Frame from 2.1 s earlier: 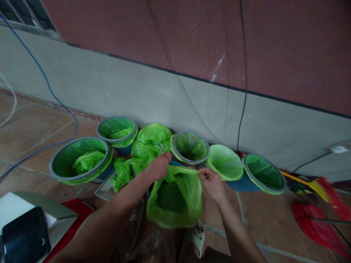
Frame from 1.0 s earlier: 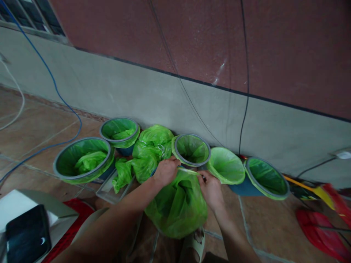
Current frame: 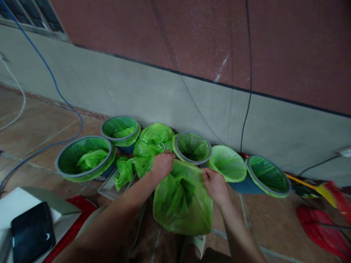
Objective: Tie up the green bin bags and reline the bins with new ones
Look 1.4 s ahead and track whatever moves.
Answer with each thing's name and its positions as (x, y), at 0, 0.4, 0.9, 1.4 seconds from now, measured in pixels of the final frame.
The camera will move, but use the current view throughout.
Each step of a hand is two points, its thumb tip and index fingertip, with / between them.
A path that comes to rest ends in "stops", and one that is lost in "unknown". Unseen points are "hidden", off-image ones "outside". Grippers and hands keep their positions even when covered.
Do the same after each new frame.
left hand: (171, 161)/(172, 162) (179, 168)/(181, 168) (183, 168)/(187, 170) (182, 167)/(187, 168)
right hand: (204, 173)/(198, 173) (193, 174)/(193, 165) (200, 171)/(195, 168) (200, 169)/(195, 170)

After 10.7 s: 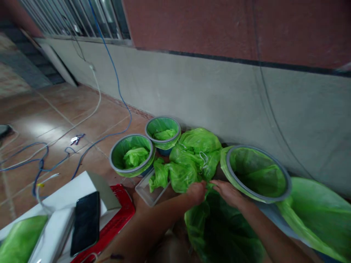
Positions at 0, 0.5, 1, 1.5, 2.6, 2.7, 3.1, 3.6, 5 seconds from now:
green bin bag: (222, 226) (222, 242) (222, 249) (216, 237) (220, 242) (220, 241) (218, 241) (218, 241) (216, 237)
round blue plastic bin: (222, 230) (221, 245) (222, 252) (216, 239) (220, 245) (220, 244) (218, 244) (217, 244) (216, 239)
left hand: (205, 192)/(204, 187) (200, 180)/(199, 176) (221, 201)/(219, 198) (213, 187)/(208, 182) (216, 204)/(213, 201) (217, 195)/(214, 192) (218, 194)/(213, 196) (209, 200)/(208, 200) (215, 187)/(212, 193)
right hand: (213, 188)/(207, 184) (244, 220)/(243, 213) (229, 204)/(224, 198) (249, 226)/(246, 222) unknown

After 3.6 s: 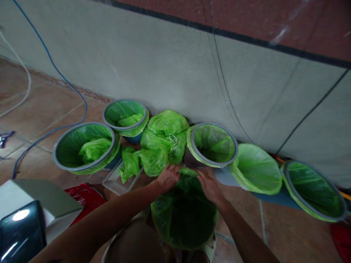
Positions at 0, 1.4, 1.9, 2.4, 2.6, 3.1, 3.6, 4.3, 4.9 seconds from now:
green bin bag: (184, 209) (183, 206) (183, 210) (184, 212) (183, 211) (184, 210) (184, 210) (184, 211) (181, 201)
round blue plastic bin: (184, 212) (183, 208) (183, 212) (184, 214) (183, 214) (184, 212) (184, 213) (184, 213) (181, 205)
left hand: (177, 178)/(177, 178) (181, 165)/(180, 171) (175, 177)/(178, 179) (186, 174)/(185, 173) (184, 177)/(183, 172) (178, 159)/(177, 166) (176, 169)/(178, 172) (184, 170)/(186, 170) (182, 168)/(181, 156)
right hand: (198, 177)/(194, 170) (205, 172)/(201, 172) (201, 181)/(196, 174) (194, 175)/(189, 169) (194, 177)/(190, 171) (206, 184)/(209, 178) (199, 175)/(195, 172) (194, 169)/(191, 169) (206, 183)/(203, 179)

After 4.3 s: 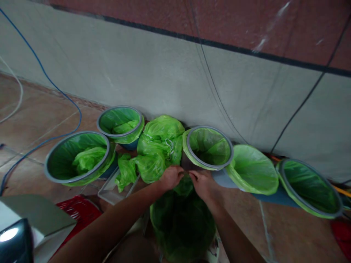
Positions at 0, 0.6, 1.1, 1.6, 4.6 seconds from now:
green bin bag: (183, 218) (180, 208) (180, 210) stops
round blue plastic bin: (183, 220) (180, 212) stops
left hand: (182, 175)/(184, 175) (179, 173)/(178, 160) (180, 165)/(178, 173) (175, 179)/(178, 180) (180, 175)/(180, 174)
right hand: (192, 174)/(189, 173) (204, 186)/(202, 183) (199, 170)/(197, 171) unknown

